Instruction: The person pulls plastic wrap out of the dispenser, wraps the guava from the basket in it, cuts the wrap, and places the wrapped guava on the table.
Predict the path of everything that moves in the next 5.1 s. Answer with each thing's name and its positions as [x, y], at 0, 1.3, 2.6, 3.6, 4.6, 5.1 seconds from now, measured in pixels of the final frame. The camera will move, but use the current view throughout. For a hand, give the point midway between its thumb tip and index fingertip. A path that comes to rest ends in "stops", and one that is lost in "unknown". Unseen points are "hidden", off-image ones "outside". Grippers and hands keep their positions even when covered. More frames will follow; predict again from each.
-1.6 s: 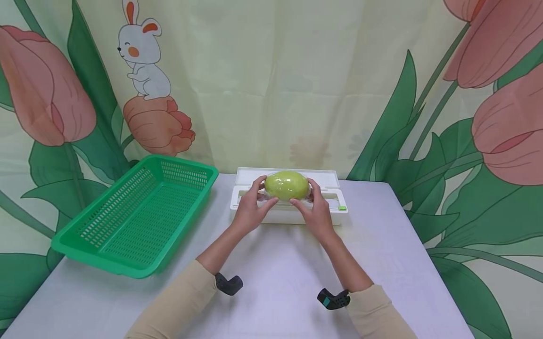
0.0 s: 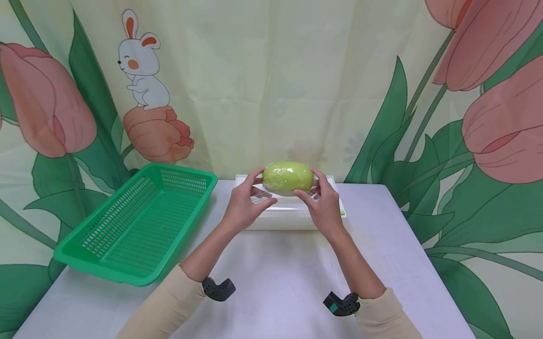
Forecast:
green guava: [288, 178] [288, 182] [288, 195] [288, 196] [287, 186] [288, 180]
left hand: [274, 185] [274, 186] [282, 197] [278, 198] [276, 188] [277, 183]
right hand: [305, 180] [305, 187] [300, 193] [300, 196] [303, 187] [304, 180]

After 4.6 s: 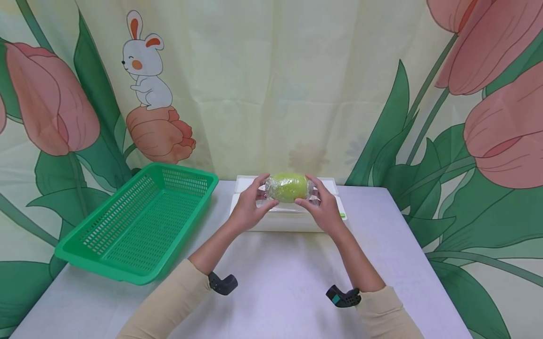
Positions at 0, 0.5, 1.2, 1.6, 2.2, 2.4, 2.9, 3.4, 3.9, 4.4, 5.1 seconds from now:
green guava: [288, 187] [289, 181] [291, 177] [292, 174] [294, 169] [294, 167] [296, 164] [298, 163] [300, 162] [299, 167] [295, 178]
clear plastic wrap: [288, 191] [289, 187] [291, 184] [292, 181] [294, 178] [294, 177] [296, 174] [298, 174] [299, 173] [299, 176] [295, 183]
left hand: [276, 189] [278, 184] [279, 179] [279, 176] [280, 172] [280, 170] [280, 167] [280, 166] [280, 165] [283, 169] [288, 177]
right hand: [303, 188] [305, 182] [308, 176] [310, 173] [312, 168] [313, 167] [316, 164] [319, 162] [321, 162] [321, 163] [312, 177]

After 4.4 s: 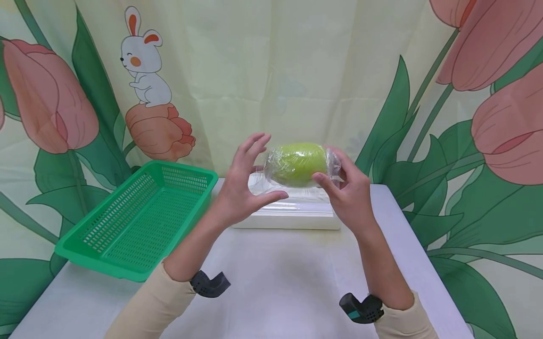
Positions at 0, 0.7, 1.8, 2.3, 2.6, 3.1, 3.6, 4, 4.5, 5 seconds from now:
green guava: [299, 164] [294, 175] [290, 183] [287, 188] [288, 189] [289, 189] [286, 192] [289, 194] [287, 189] [286, 189]
clear plastic wrap: [299, 173] [294, 181] [290, 187] [288, 191] [289, 193] [289, 193] [287, 195] [291, 196] [289, 193] [286, 193]
left hand: [282, 166] [288, 174] [283, 183] [280, 187] [275, 189] [275, 191] [276, 194] [277, 196] [276, 193] [276, 192]
right hand: [321, 161] [312, 175] [305, 186] [302, 189] [302, 189] [302, 188] [310, 189] [318, 190] [320, 182] [301, 189]

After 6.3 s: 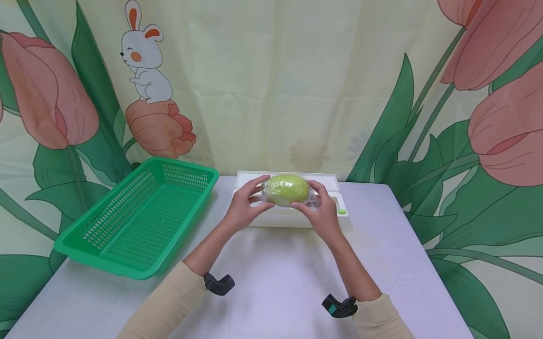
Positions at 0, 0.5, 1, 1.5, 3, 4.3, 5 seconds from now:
green guava: [287, 190] [289, 183] [291, 176] [294, 167] [299, 152] [297, 168] [296, 182]
clear plastic wrap: [288, 193] [289, 188] [292, 182] [295, 176] [299, 166] [297, 176] [295, 187]
left hand: [274, 191] [276, 184] [277, 177] [278, 169] [280, 155] [284, 171] [284, 185]
right hand: [302, 193] [304, 186] [307, 179] [310, 172] [319, 157] [313, 171] [306, 181]

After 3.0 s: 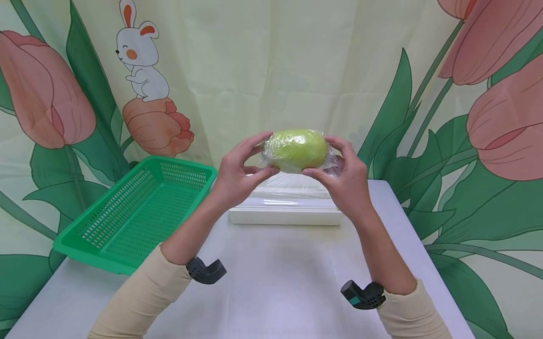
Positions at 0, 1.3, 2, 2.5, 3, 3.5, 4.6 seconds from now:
green guava: [296, 150] [294, 166] [292, 179] [292, 185] [291, 191] [286, 205] [280, 229]
clear plastic wrap: [296, 164] [295, 173] [293, 184] [292, 188] [291, 193] [287, 206] [282, 226]
left hand: [277, 152] [282, 169] [282, 183] [283, 188] [281, 192] [274, 209] [271, 229]
right hand: [316, 155] [310, 168] [304, 178] [304, 184] [300, 193] [298, 207] [295, 231]

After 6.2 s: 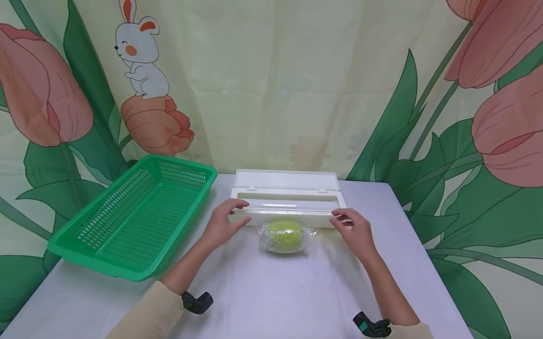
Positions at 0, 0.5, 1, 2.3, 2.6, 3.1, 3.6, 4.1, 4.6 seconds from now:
green cutter slider: [342, 210] [342, 210] [342, 210] [338, 210] [330, 211] [326, 211] [322, 210] [317, 209] [308, 209]
left hand: [252, 213] [250, 209] [249, 210] [243, 206] stops

